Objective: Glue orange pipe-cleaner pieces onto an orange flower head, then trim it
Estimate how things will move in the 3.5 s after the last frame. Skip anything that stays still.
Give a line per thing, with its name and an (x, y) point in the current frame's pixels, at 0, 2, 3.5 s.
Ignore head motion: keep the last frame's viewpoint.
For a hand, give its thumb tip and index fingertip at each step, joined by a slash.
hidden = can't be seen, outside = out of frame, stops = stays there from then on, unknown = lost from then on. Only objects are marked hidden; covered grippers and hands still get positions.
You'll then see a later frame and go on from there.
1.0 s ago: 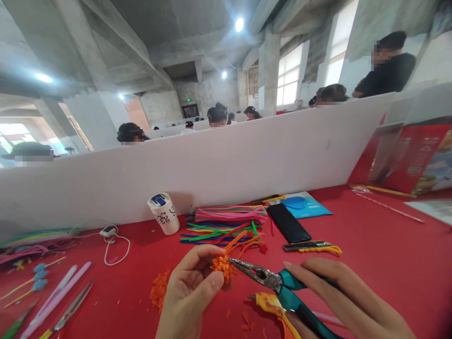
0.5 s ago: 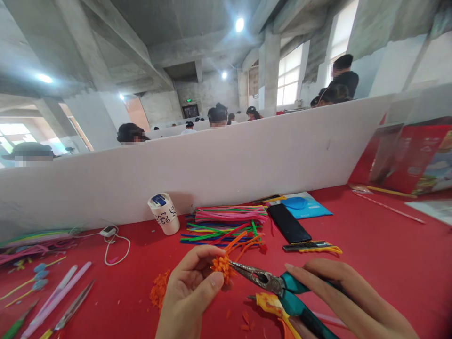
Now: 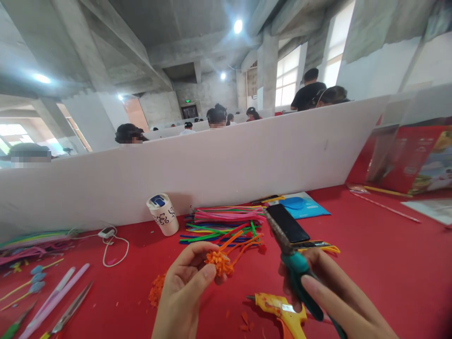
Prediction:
teal-handled needle-nose pliers: (294, 260) (279, 285) (279, 284)
left hand: (216, 259)/(217, 247) (228, 275)/(226, 259) (222, 269)/(221, 251)
right hand: (298, 273)/(290, 271) (294, 312)/(286, 298) (301, 302)/(287, 298)

